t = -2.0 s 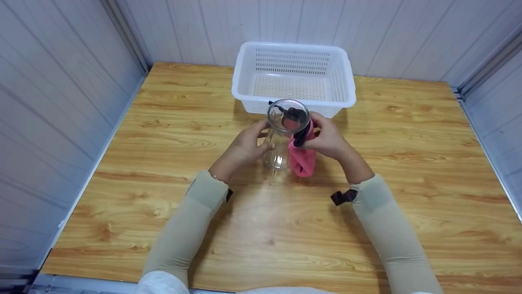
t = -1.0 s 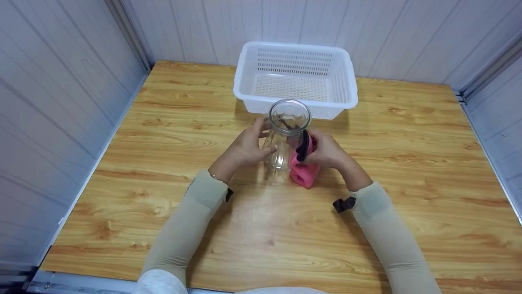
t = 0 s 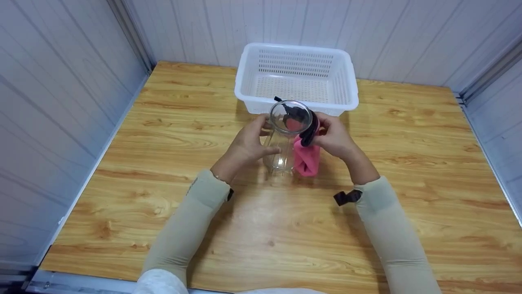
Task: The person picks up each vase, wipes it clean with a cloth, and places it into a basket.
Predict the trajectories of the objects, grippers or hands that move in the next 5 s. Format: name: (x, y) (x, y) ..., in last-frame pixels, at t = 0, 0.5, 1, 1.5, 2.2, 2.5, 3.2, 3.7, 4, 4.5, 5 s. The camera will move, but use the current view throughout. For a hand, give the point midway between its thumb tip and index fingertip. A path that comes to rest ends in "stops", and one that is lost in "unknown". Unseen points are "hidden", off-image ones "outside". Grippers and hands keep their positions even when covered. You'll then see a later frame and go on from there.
pink and black cloth: (307, 150) (307, 164) (307, 159) (305, 151) (307, 164) (307, 164) (306, 152) (306, 161) (307, 164) (306, 160) (305, 155)
right hand: (301, 131) (301, 149) (301, 142) (300, 132) (300, 151) (300, 151) (299, 131) (296, 145) (297, 150) (298, 142) (296, 137)

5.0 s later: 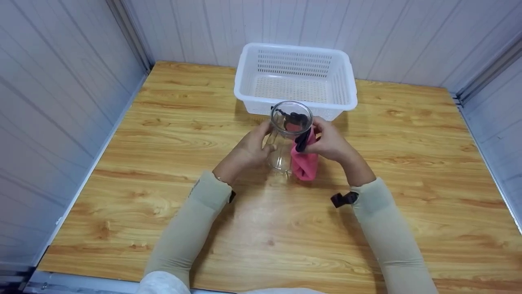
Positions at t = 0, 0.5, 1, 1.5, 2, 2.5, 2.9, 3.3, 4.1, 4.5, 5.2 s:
pink and black cloth: (304, 155) (306, 164) (307, 165) (306, 162) (306, 152) (306, 157) (308, 165) (307, 157) (305, 157) (308, 167) (306, 161)
right hand: (296, 137) (297, 150) (299, 152) (298, 143) (300, 132) (301, 141) (301, 151) (301, 140) (299, 141) (301, 152) (298, 143)

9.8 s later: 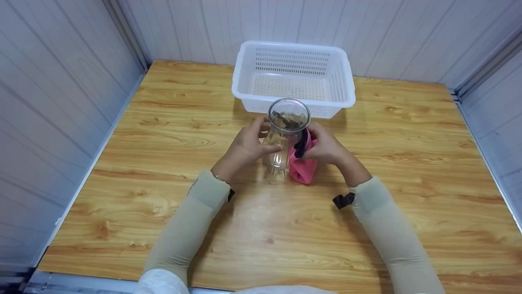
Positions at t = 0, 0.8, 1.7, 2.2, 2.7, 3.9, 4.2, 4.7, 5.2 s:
pink and black cloth: (303, 161) (304, 151) (306, 162) (305, 154) (305, 158) (305, 149) (305, 151) (307, 159) (306, 154)
right hand: (293, 144) (296, 131) (302, 147) (298, 134) (296, 138) (297, 128) (295, 133) (296, 143) (296, 136)

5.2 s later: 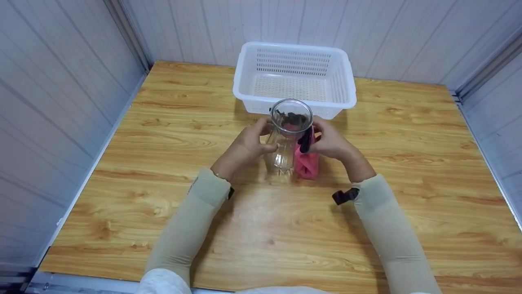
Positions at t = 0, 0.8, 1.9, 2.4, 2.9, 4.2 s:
pink and black cloth: (307, 155) (306, 157) (306, 151) (307, 154) (308, 163) (308, 166)
right hand: (297, 137) (297, 141) (298, 131) (301, 136) (301, 148) (300, 152)

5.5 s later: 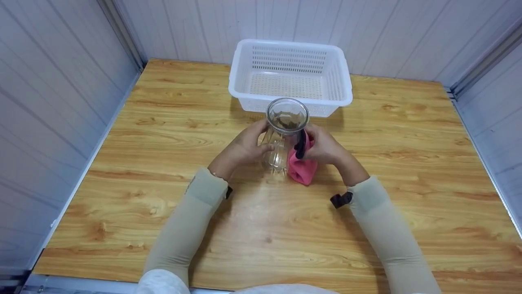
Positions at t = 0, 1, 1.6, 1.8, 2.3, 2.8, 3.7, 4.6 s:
right hand: (293, 147) (292, 136) (292, 149) (293, 147) (292, 140) (293, 133) (292, 139) (293, 148)

